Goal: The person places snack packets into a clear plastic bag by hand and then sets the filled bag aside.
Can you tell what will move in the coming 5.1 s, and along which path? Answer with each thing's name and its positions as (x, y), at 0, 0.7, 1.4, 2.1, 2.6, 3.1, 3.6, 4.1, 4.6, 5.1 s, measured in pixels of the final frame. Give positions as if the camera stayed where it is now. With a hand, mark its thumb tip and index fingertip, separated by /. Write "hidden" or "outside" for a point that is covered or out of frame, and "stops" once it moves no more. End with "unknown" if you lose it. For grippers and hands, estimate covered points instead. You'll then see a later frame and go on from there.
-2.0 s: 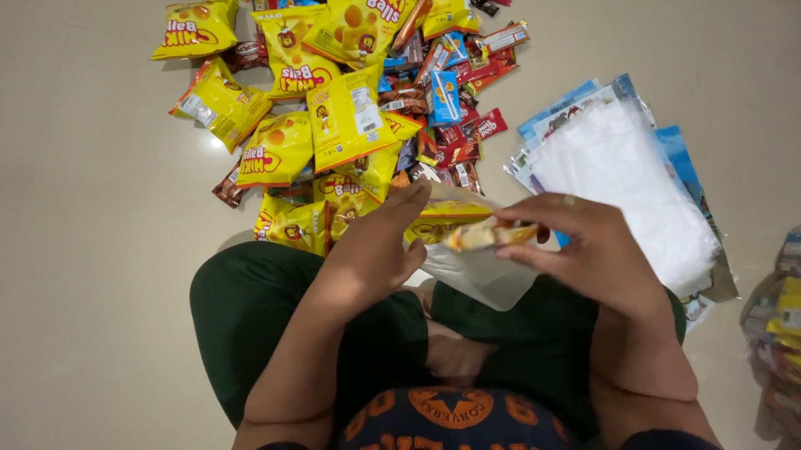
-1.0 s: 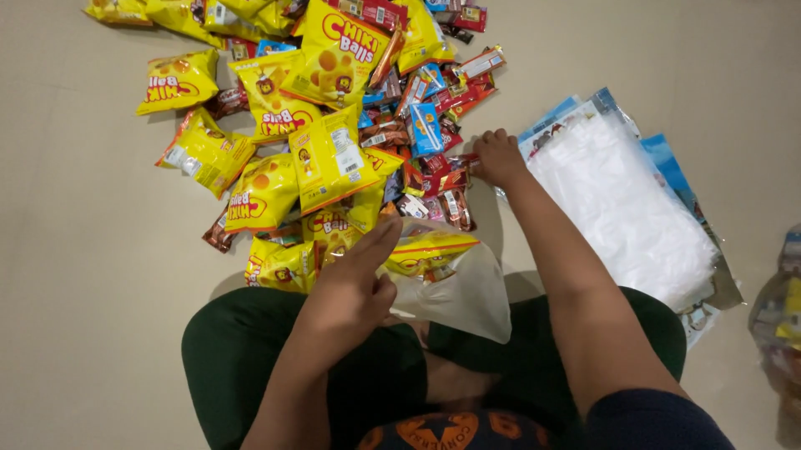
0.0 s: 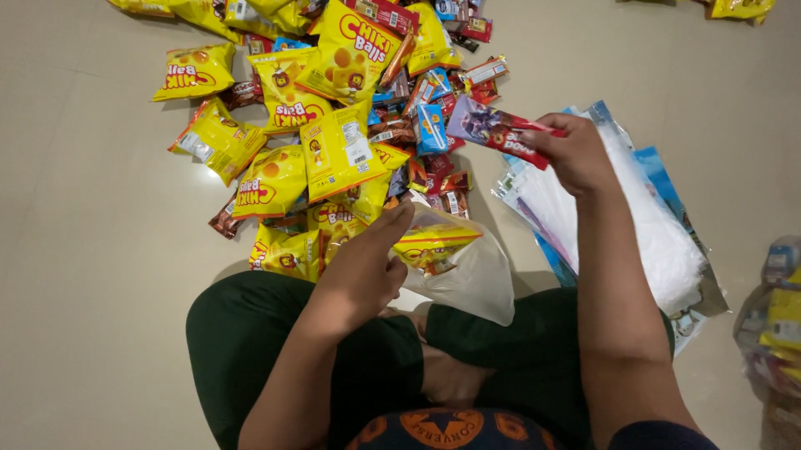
clear plastic bag with yellow snack pack: (457, 260) (459, 270) (458, 289) (470, 279) (465, 274) (466, 273) (473, 259) (472, 271) (460, 261) (458, 238)
red and purple Good Time packet: (501, 131) (447, 221) (457, 242) hidden hidden hidden hidden hidden hidden hidden
orange wafer bar with gold ends: (483, 72) (483, 72) hidden hidden (479, 82) (501, 93) (553, 157) (537, 226) hidden hidden
left hand: (402, 262)/(413, 208) (396, 268)/(417, 212) (405, 315)/(439, 252) (406, 318)/(437, 246) (404, 294)/(428, 222) (405, 289)/(429, 215) (416, 286)/(434, 213) (414, 285)/(437, 212) (408, 292)/(434, 215) (395, 256)/(424, 213)
right hand: (521, 137)/(527, 132) (463, 234)/(465, 220) (460, 250)/(481, 239) (558, 183)/(555, 171) (490, 87)/(478, 71) (507, 87)/(514, 75) (613, 167)/(590, 132) (566, 230)/(564, 201) (506, 241)/(491, 208) (505, 272)/(503, 176)

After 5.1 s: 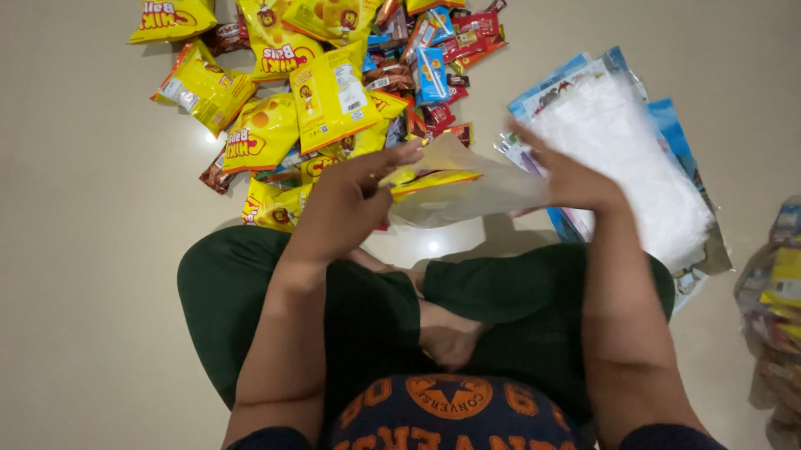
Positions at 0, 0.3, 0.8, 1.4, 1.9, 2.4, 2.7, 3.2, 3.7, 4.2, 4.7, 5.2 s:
clear plastic bag with yellow snack pack: (457, 184) (416, 165) (610, 132) outside outside (792, 363) stops
clear plastic bag: hidden hidden hidden hidden hidden hidden hidden (617, 164) (625, 164) (593, 178) (533, 183) (497, 175)
left hand: (388, 194)/(419, 146) (360, 152)/(359, 107) (420, 190)/(421, 177) (466, 254)/(463, 258) (484, 247)/(461, 259) (473, 247)/(460, 257) (469, 252)/(461, 259) (475, 256)/(468, 260) (485, 248)/(473, 254) (429, 126)/(473, 141) (470, 156)/(462, 156) (487, 223)/(504, 187)
right hand: (505, 217)/(507, 114) (440, 181)/(433, 175) (719, 135)/(677, 127) outside outside (705, 353)/(709, 346) (732, 320)/(739, 315) (587, 236)/(595, 217) (615, 226)/(616, 217) (555, 233)/(545, 225) (547, 234)/(540, 227) (504, 170)/(507, 167)

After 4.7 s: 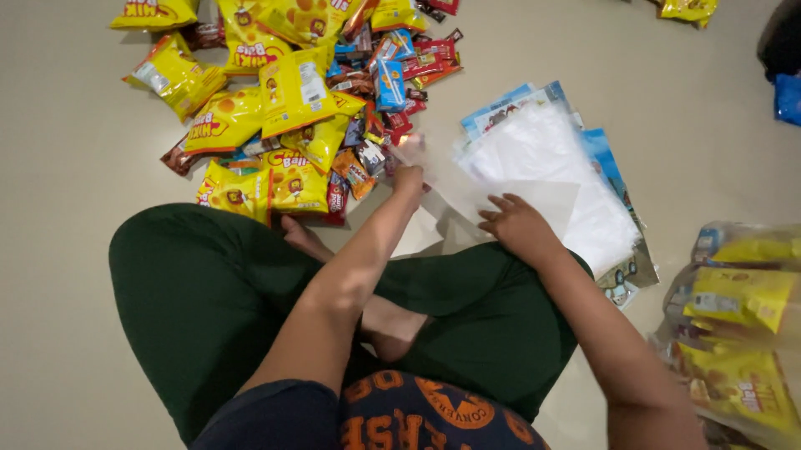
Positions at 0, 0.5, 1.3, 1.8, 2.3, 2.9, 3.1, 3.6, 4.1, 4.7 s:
clear plastic bag: (482, 190) (444, 173) (402, 187) (415, 198) (412, 198) (397, 189) (401, 190) (411, 185) (407, 192) (407, 211)
small blue milk carton: (389, 85) (389, 85) (389, 85) (389, 85) (389, 85) (392, 75) (398, 81) (405, 171) (417, 186) (410, 196)
left hand: (427, 163)/(421, 164) (432, 213)/(448, 180) (401, 190)/(397, 181) (374, 186)/(375, 171) (381, 191)/(388, 184) (405, 180)/(392, 175) (411, 180)/(386, 164) (419, 194)/(394, 143) (401, 197)/(380, 152) (389, 192)/(396, 196)
right hand: (489, 231)/(483, 225) (447, 163)/(452, 163) (413, 197)/(414, 192) (452, 186)/(451, 174) (437, 166)/(443, 151) (375, 88)/(404, 84) (385, 78)/(404, 85) (391, 174)/(420, 148) (401, 193)/(424, 184) (396, 202)/(421, 196)

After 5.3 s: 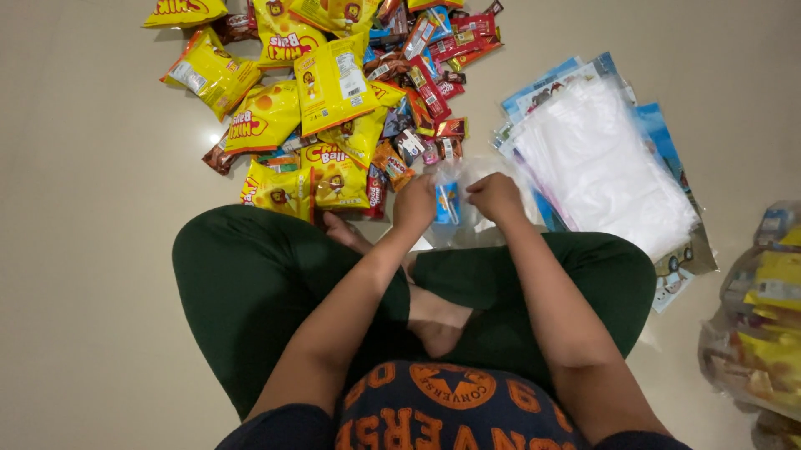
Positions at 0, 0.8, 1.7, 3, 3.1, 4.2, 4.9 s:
clear plastic bag: (461, 206) (490, 210) (507, 254) (450, 187) (450, 193) (460, 215) (466, 225)
small blue milk carton: (447, 202) (449, 218) hidden (417, 200) (409, 190) (411, 186) (414, 200)
orange wafer bar with gold ends: (419, 110) (419, 110) (419, 110) (419, 110) (419, 110) (436, 115) (528, 96)
left hand: (433, 181)/(436, 183) (470, 156)/(481, 145) (481, 240)/(500, 231) (385, 205)/(408, 166) (378, 224)/(405, 172) (390, 227)/(414, 175) (402, 227)/(428, 181)
right hand: (467, 199)/(468, 192) (538, 232)/(540, 203) (508, 220)/(501, 202) (526, 180)/(484, 158) (523, 195)/(480, 158) (448, 129)/(449, 113) (549, 117)/(572, 81)

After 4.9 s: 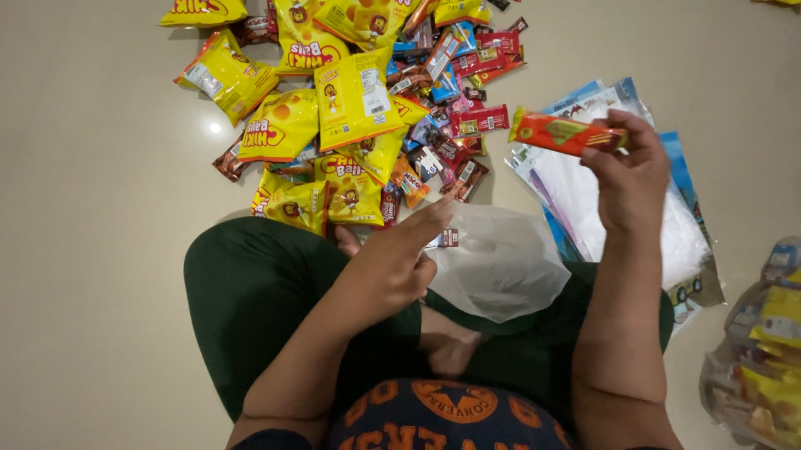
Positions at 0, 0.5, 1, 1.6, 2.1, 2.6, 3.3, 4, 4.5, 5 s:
clear plastic bag: (494, 262) (491, 263) (481, 256) (494, 242) (489, 224) (489, 227) (473, 232) (484, 227) (485, 225) (483, 231)
orange wafer bar with gold ends: (566, 132) (517, 255) (448, 226) hidden hidden hidden hidden hidden hidden hidden
small pink candy packet: (474, 94) (474, 94) (474, 94) (474, 94) (460, 105) (510, 86) (458, 205) hidden hidden hidden
small dark brown candy packet: hidden (477, 90) (477, 90) (477, 90) (477, 90) (477, 90) (477, 90) (482, 96) (500, 100) (529, 203)
left hand: (427, 260)/(457, 214) (422, 257)/(445, 209) (423, 257)/(451, 209) (420, 254)/(451, 205) (418, 248)/(448, 193) (420, 262)/(458, 209) (433, 280)/(456, 203) (451, 254)/(460, 201) (426, 247)/(458, 199) (424, 252)/(456, 194)
right hand: (583, 152)/(610, 117) (553, 274)/(554, 250) (516, 230)/(500, 220) (573, 140)/(568, 144) (460, 112)/(466, 99) (516, 97)/(514, 88) (486, 229)/(482, 203) (489, 103)/(482, 96) (495, 105)/(495, 95) (533, 222)/(540, 202)

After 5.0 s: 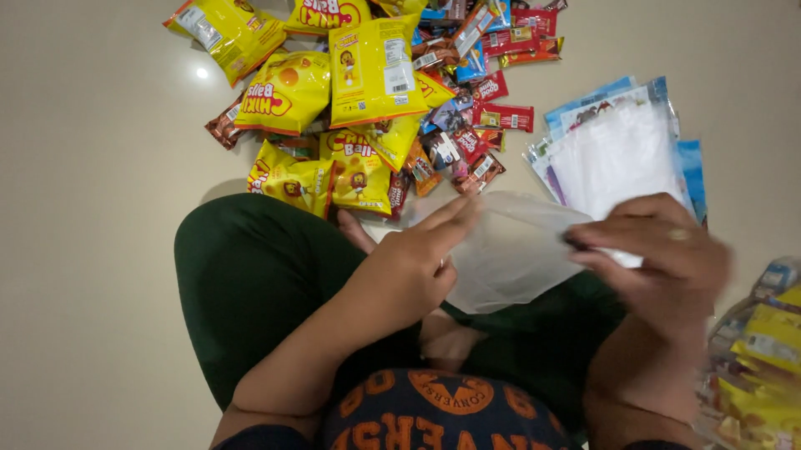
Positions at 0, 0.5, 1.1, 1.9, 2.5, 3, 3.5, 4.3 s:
clear plastic bag: (511, 252) (515, 261) (523, 253) (531, 264) (532, 265) (518, 245) (509, 269) (507, 268)
red and purple Good Time packet: (503, 117) (503, 117) (494, 119) (548, 105) (617, 160) (529, 249) (508, 244) (476, 236)
left hand: (443, 267)/(485, 207) (435, 271)/(478, 216) (428, 280)/(479, 224) (450, 269)/(494, 204) (455, 271)/(489, 204) (448, 265)/(472, 197) (447, 304)/(489, 238) (453, 252)/(455, 223)
right hand: (569, 252)/(581, 231) (579, 252)/(558, 226) (524, 136)/(513, 104) (577, 120)/(561, 116) (652, 204)/(632, 174) (566, 258)/(567, 248) (575, 259)/(563, 265) (584, 266)/(560, 247)

